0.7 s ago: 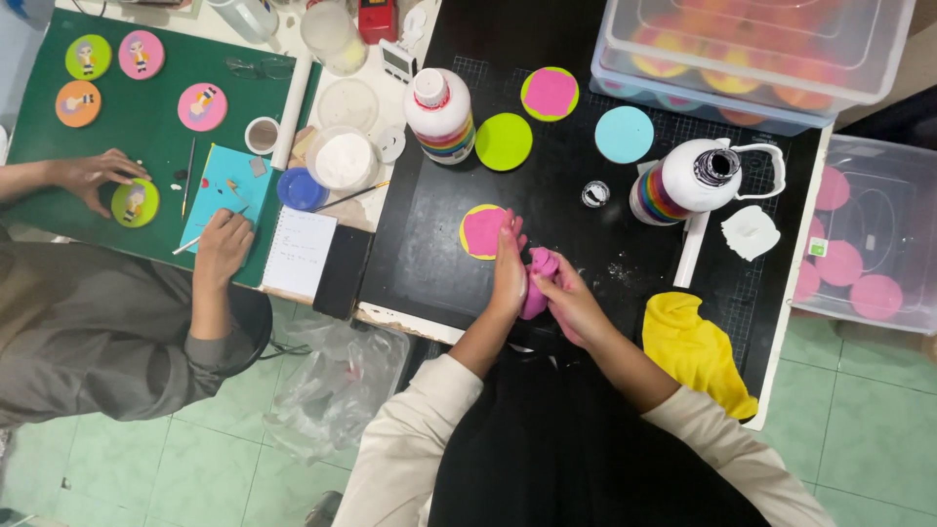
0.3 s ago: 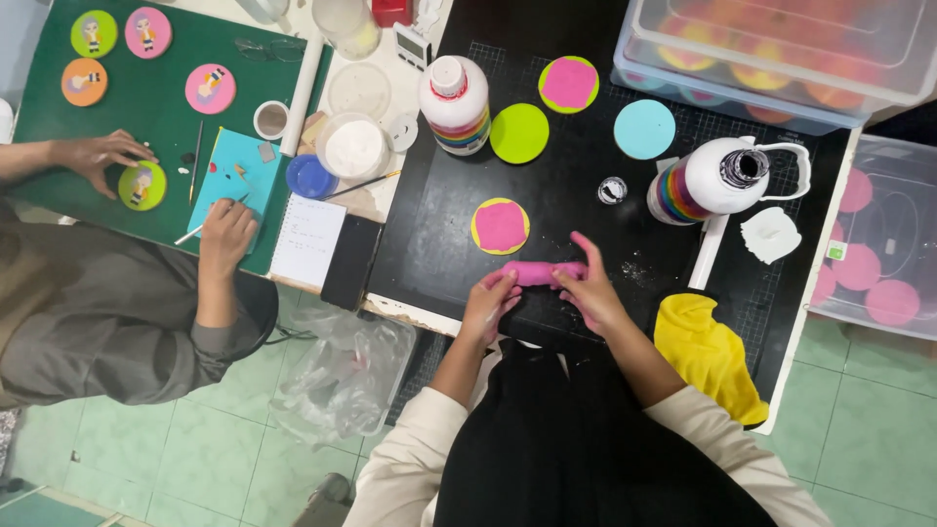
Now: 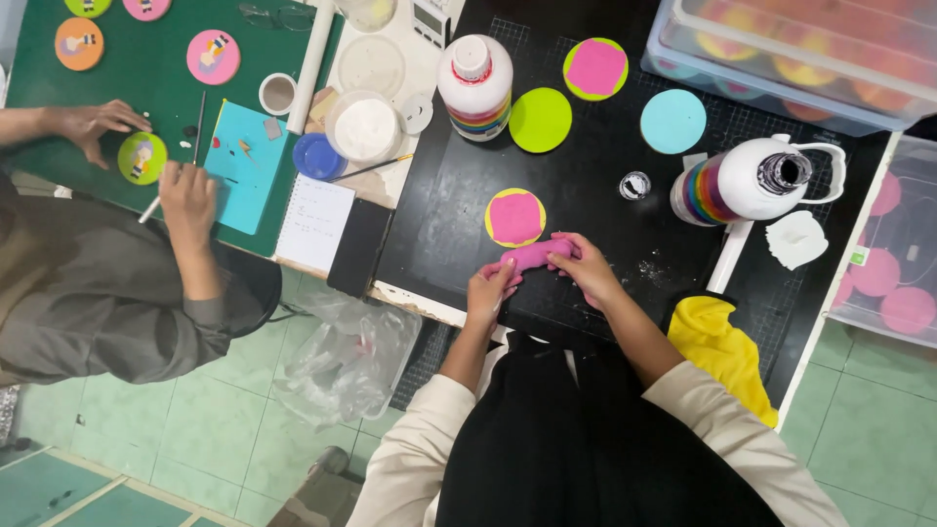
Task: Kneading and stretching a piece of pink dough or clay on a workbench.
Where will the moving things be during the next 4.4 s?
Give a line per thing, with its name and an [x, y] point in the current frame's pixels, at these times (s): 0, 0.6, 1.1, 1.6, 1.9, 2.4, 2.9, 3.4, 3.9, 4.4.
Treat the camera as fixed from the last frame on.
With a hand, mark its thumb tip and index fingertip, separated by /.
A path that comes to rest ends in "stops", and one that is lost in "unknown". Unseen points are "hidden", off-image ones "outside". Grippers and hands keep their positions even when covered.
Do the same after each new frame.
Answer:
pink clay lump: [536, 256] [534, 252] [533, 252] [537, 261] [536, 262] [557, 265] [546, 271] [551, 239] [561, 213] [559, 213]
left hand: [514, 257]/[511, 263] [510, 256]/[509, 264] [509, 256]/[508, 263] [512, 265]/[511, 270] [535, 268]/[525, 251] [551, 274]/[550, 269] [536, 254]/[561, 254] [551, 254]/[538, 228] [505, 252]/[484, 236] [483, 240]/[482, 230]
right hand: [544, 257]/[551, 232] [541, 247]/[552, 233] [541, 246]/[552, 234] [555, 251]/[553, 240] [564, 250]/[556, 230] [573, 243]/[584, 225] [554, 284]/[533, 254] [565, 235]/[556, 226] [572, 200]/[571, 189] [565, 202]/[570, 188]

